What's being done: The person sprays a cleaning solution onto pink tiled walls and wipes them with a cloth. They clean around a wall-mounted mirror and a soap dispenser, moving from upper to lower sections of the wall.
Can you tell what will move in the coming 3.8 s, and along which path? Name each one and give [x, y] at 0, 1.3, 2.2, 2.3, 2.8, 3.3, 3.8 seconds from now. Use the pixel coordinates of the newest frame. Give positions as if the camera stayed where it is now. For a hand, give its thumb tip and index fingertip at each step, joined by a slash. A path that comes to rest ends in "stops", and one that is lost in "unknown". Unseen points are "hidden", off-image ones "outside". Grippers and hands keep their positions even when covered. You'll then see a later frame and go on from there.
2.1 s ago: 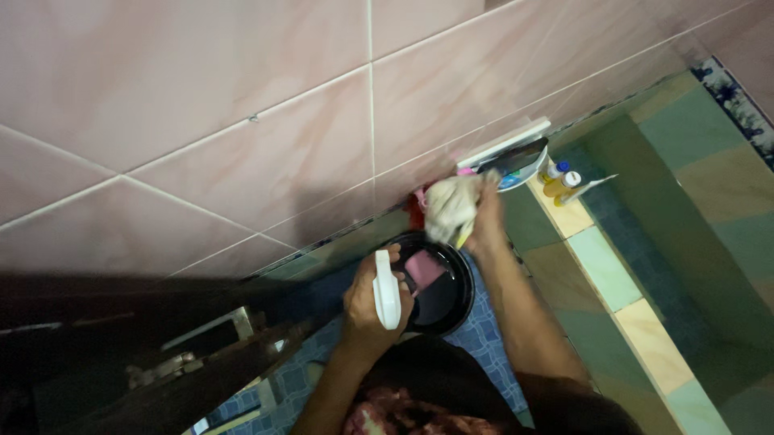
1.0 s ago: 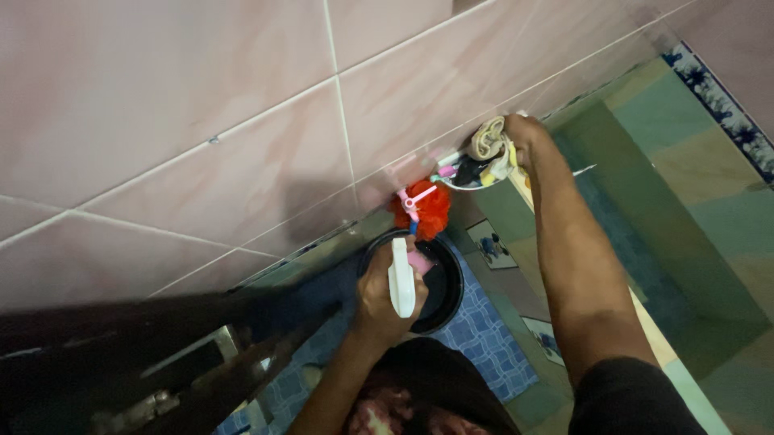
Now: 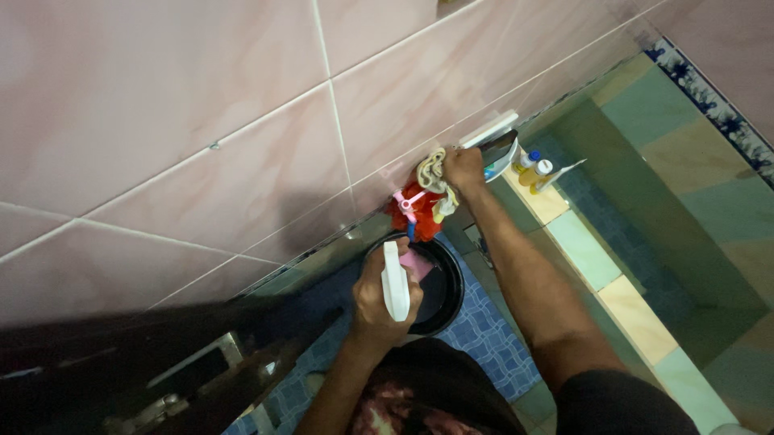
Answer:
spray bottle with white trigger head: [394, 285] [385, 290] [368, 291] [362, 305] [349, 305] [352, 297] [353, 283]
off-white and yellow cloth: [437, 180] [423, 273] [384, 195] [359, 214] [347, 219] [357, 229] [358, 222]
left hand: [408, 279]/[400, 242] [403, 282]/[391, 249] [381, 280]/[367, 252] [377, 293]/[363, 263] [366, 296]/[350, 267] [367, 290]/[348, 259] [367, 276]/[347, 248]
right hand: [447, 149]/[449, 163] [423, 237]/[401, 242] [390, 187]/[406, 184] [370, 201]/[381, 203] [371, 195]/[362, 209] [370, 205]/[368, 203] [379, 201]/[369, 204]

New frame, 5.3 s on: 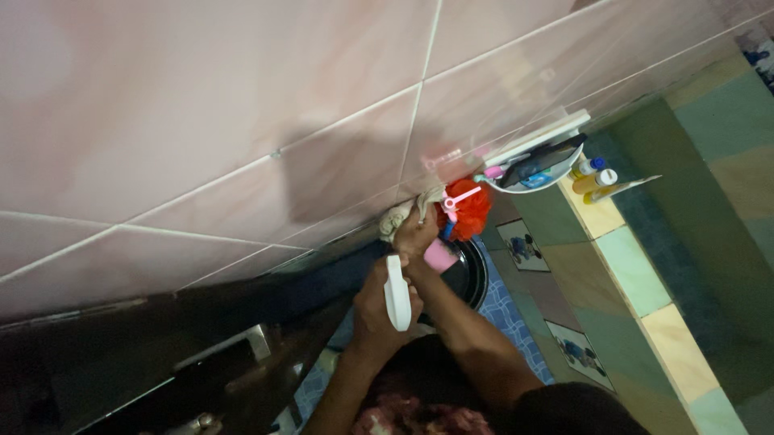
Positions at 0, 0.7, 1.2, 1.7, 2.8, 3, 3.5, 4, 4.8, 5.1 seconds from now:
spray bottle with white trigger head: [397, 297] [403, 300] [407, 298] [412, 301] [399, 325] [394, 328] [389, 337] [321, 360] outside outside
off-white and yellow cloth: [405, 214] [402, 226] [395, 226] [430, 201] [426, 185] [412, 209] [445, 181] [447, 265] [497, 388] [512, 386]
left hand: [413, 290]/[401, 258] [418, 291]/[405, 260] [424, 292]/[411, 262] [427, 296]/[417, 263] [413, 319]/[402, 286] [412, 322]/[398, 290] [407, 327]/[393, 296] [340, 347]/[316, 319] [301, 433]/[260, 413] outside/[258, 425]
right hand: [418, 204]/[419, 195] [412, 218]/[417, 209] [424, 206]/[416, 209] [455, 185]/[442, 185] [453, 170]/[440, 171] [436, 184]/[425, 187] [472, 166]/[481, 158] [469, 229]/[441, 225] [527, 362]/[494, 349] [546, 375]/[505, 351]

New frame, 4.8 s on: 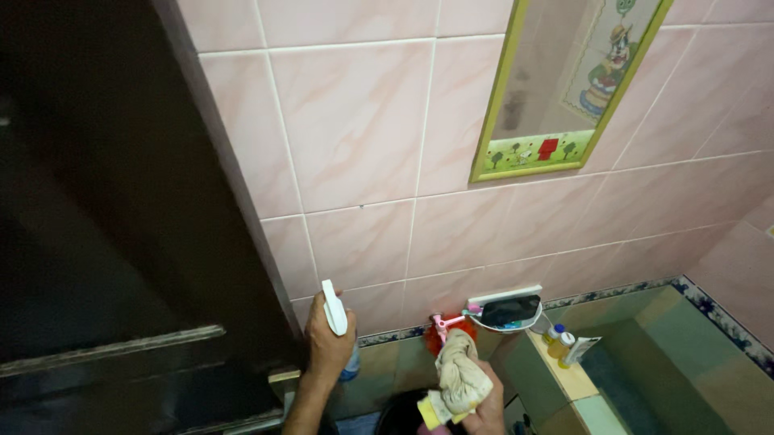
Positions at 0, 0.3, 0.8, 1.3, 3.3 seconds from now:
spray bottle with white trigger head: [340, 326] [339, 344] [342, 355] [336, 261] [238, 189]
off-white and yellow cloth: [457, 379] [472, 397] [482, 402] [509, 276] outside
left hand: [349, 312]/[337, 292] [347, 325]/[331, 305] [353, 332]/[331, 312] [365, 234]/[326, 182] [263, 194]/[225, 147]
right hand: [475, 357]/[456, 351] [493, 383]/[467, 371] [500, 385]/[479, 370] [517, 280]/[513, 245] outside

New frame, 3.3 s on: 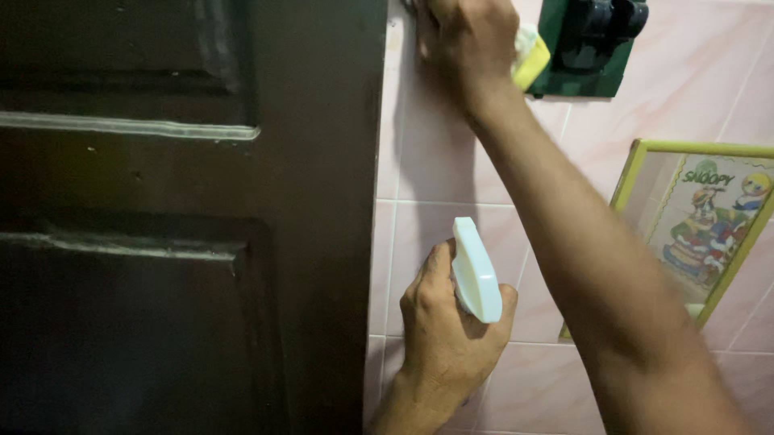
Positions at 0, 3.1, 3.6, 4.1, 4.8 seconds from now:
spray bottle with white trigger head: [475, 280] [496, 303] [485, 309] [482, 315] [479, 321]
off-white and yellow cloth: [522, 51] hidden [466, 184] [526, 123] [528, 109]
left hand: [498, 287]/[469, 249] [519, 312]/[486, 268] [509, 314]/[480, 274] [504, 321]/[475, 281] [497, 323]/[474, 286]

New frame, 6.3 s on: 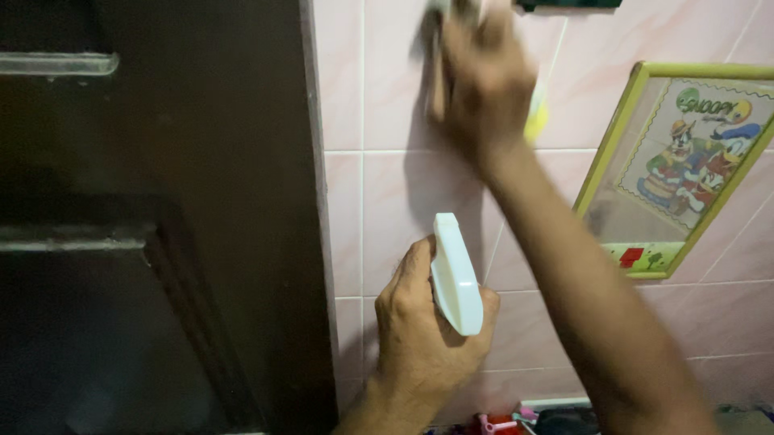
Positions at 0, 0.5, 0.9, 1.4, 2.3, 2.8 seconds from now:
spray bottle with white trigger head: [455, 283] [465, 278] [469, 272] stops
off-white and yellow cloth: [472, 60] [493, 26] [472, 132] [491, 136] [552, 37] [562, 14]
left hand: [475, 284]/[447, 239] [485, 280]/[456, 232] [491, 276]/[462, 231] [491, 274]/[462, 226] [491, 275]/[468, 231] [492, 278]/[469, 228]
right hand: [446, 58]/[440, 37] [469, 34]/outside [455, 128]/[447, 109] [471, 138]/[468, 116] [530, 52]/[528, 26] [540, 30]/[540, 8]

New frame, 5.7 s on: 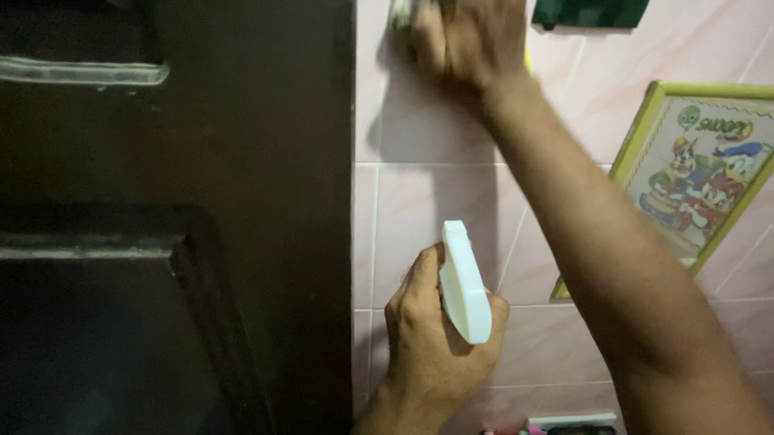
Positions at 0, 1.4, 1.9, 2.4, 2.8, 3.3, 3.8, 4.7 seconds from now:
spray bottle with white trigger head: [464, 291] [447, 304] [447, 304] [446, 312] [448, 318] [451, 330] [460, 368] [470, 344]
off-white and yellow cloth: hidden [434, 34] [415, 133] [428, 43] [467, 97] [534, 156] outside [527, 423]
left hand: [485, 293]/[462, 248] [466, 301]/[443, 255] [467, 302]/[442, 257] [466, 310]/[445, 264] [470, 322]/[451, 274] [469, 324]/[448, 280] [479, 366]/[459, 317] [486, 334]/[465, 291]

